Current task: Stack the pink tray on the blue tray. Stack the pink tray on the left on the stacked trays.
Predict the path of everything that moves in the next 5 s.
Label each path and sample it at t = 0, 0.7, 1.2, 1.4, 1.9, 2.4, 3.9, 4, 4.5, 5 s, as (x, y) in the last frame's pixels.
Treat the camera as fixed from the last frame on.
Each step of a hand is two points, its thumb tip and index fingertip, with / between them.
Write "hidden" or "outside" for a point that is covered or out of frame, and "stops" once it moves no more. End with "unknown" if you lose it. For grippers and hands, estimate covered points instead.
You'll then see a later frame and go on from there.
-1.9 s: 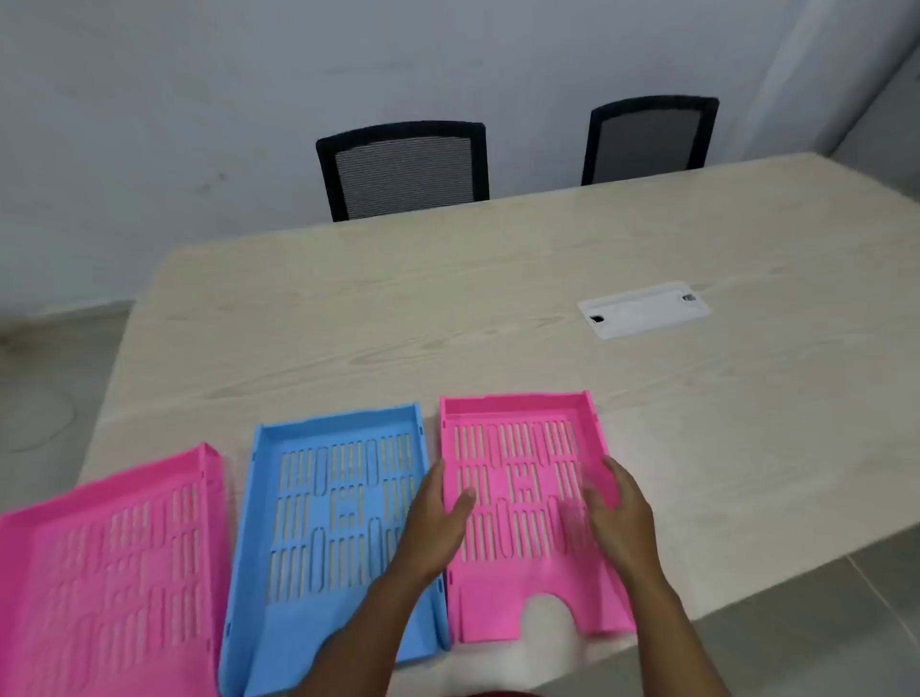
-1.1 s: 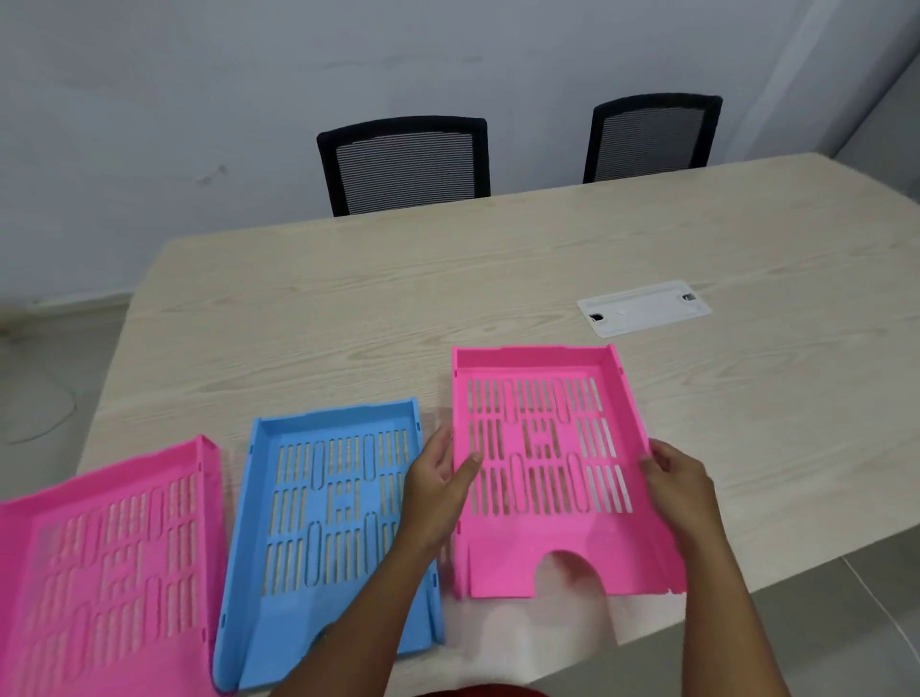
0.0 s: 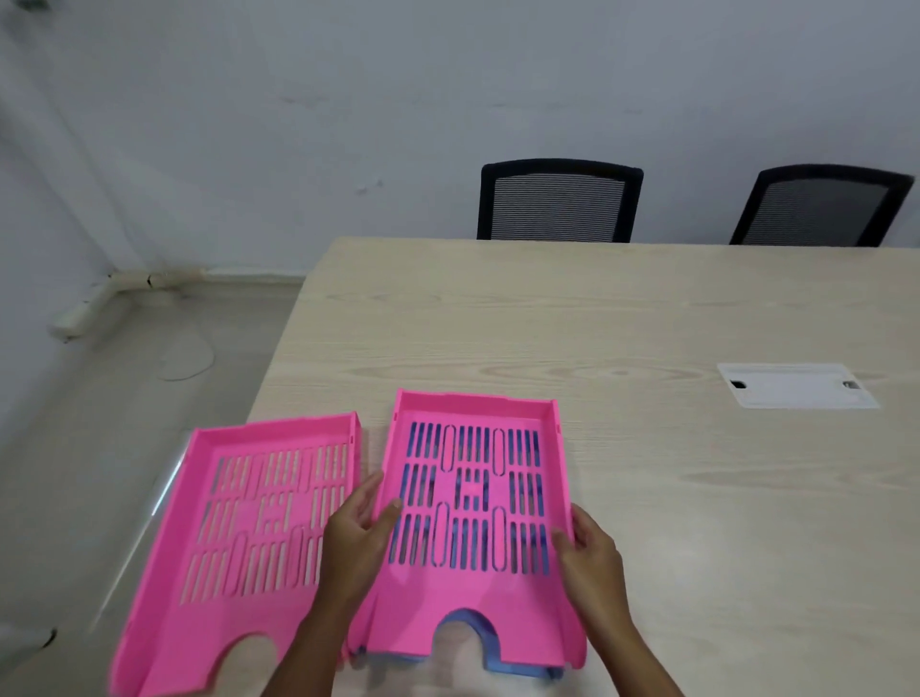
pink slotted plastic tray: (469, 520) (469, 522) (486, 513) (486, 512) (496, 512) stops
pink slotted plastic tray: (252, 546) (252, 546) (252, 546) (252, 546) (252, 546) (267, 543) (496, 494) stops
left hand: (400, 505)/(385, 471) (399, 498)/(382, 461) (401, 520)/(393, 494) (398, 514)/(393, 488) (307, 524)/(314, 495) (161, 568)/(157, 541) (394, 554)/(384, 538) (396, 554)/(389, 539) (397, 561)/(389, 546) (399, 552)/(392, 538)
right hand: (558, 533)/(542, 513) (566, 542)/(546, 511) (584, 510)/(563, 508) (583, 509)/(577, 488) (471, 477)/(469, 449) (319, 539)/(335, 497) (603, 509)/(592, 487) (605, 510)/(592, 489) (606, 505)/(592, 495) (611, 494)/(595, 490)

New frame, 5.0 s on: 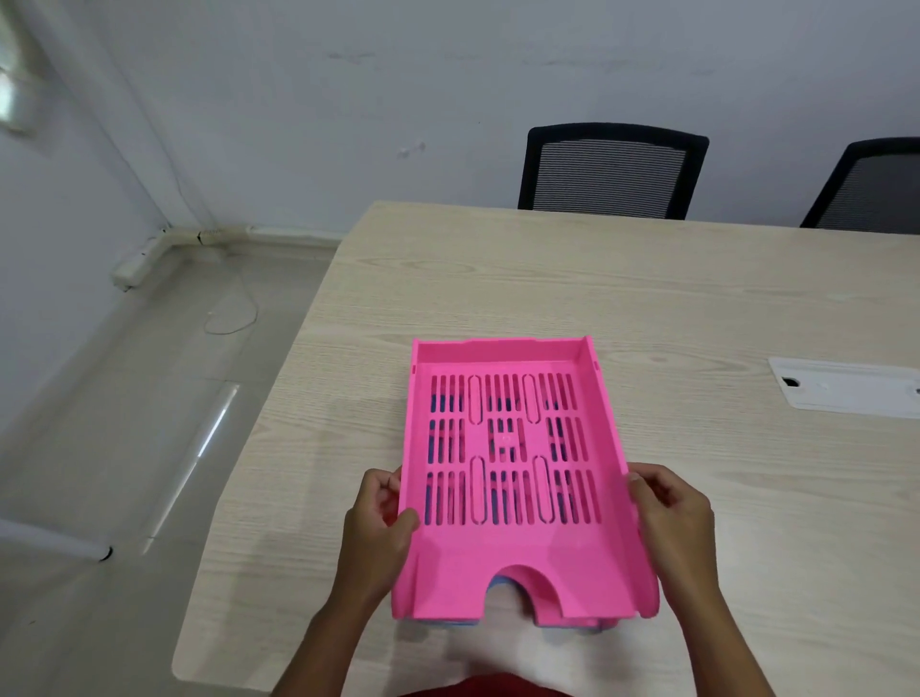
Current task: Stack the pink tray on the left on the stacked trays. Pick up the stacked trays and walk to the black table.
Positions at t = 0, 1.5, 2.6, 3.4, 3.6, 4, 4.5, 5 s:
left hand: (409, 517)/(403, 503) (418, 507)/(420, 465) (421, 500)/(422, 469) (422, 492)/(424, 467) (418, 488)/(421, 464) (414, 486)/(415, 459) (413, 486)/(416, 459) (434, 462)/(431, 463)
right hand: (633, 484)/(616, 478) (624, 498)/(618, 491) (613, 489)/(611, 465) (623, 480)/(618, 453) (621, 477)/(613, 451) (618, 482)/(601, 459) (620, 488)/(595, 477) (603, 464)/(588, 472)

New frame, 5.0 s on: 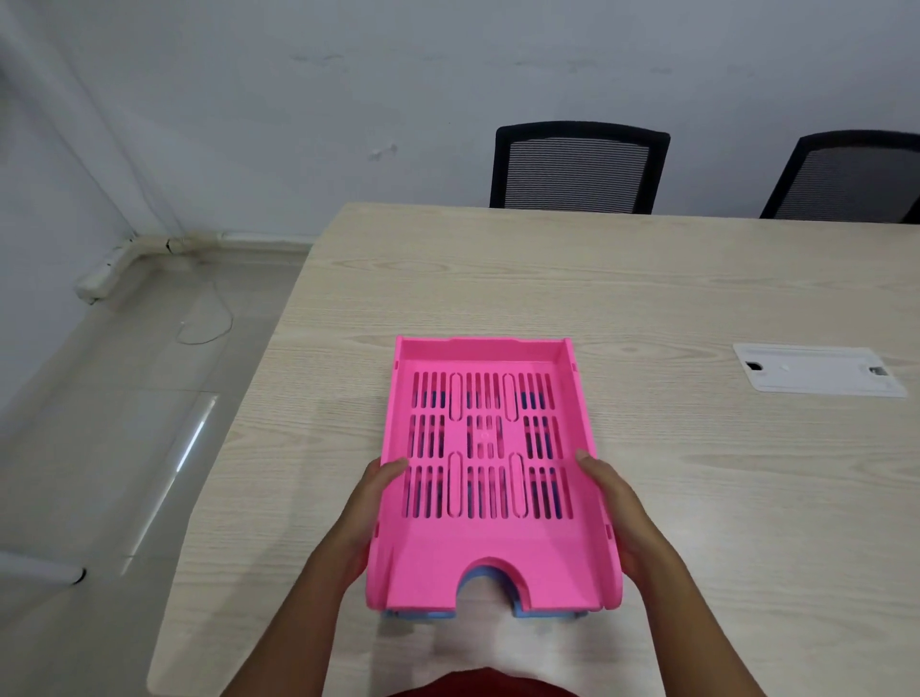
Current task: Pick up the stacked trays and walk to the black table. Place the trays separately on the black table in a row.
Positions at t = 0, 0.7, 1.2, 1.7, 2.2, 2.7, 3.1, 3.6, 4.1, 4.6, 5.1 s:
pink slotted plastic tray: (487, 477) (453, 497) (65, 601) outside outside outside outside outside stops
blue slotted plastic tray: (486, 496) (454, 515) (73, 621) outside outside outside outside outside stops
pink slotted plastic tray: (487, 464) (451, 482) (85, 575) outside outside outside outside outside outside outside outside
left hand: (408, 459)/(407, 461) (368, 500)/(376, 490) outside outside outside outside outside outside outside outside outside
right hand: (574, 452)/(561, 461) (538, 461)/(512, 473) (153, 503)/(134, 539) outside outside outside outside outside outside outside outside

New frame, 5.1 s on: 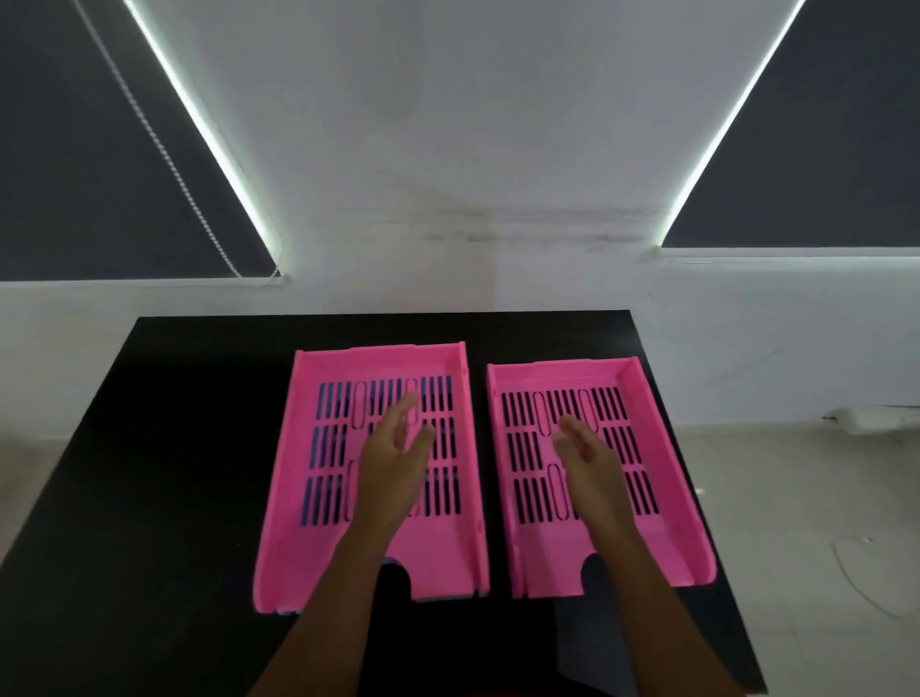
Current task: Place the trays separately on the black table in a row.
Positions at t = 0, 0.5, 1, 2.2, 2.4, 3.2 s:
pink slotted plastic tray: (374, 474) (371, 451) (177, 488) (224, 485) stops
blue slotted plastic tray: (377, 486) (377, 486) (377, 486) (380, 486) (387, 481) (396, 447)
left hand: (429, 429)/(417, 392) (259, 436)/(259, 416) (6, 466)/(38, 463) (296, 517)/(263, 463) (304, 516)/(285, 458) (316, 479)/(297, 422)
right hand: (555, 435)/(561, 414) (425, 440)/(418, 416) (190, 500)/(193, 467) (457, 496)/(507, 472) (470, 494)/(489, 460) (479, 464)/(486, 432)

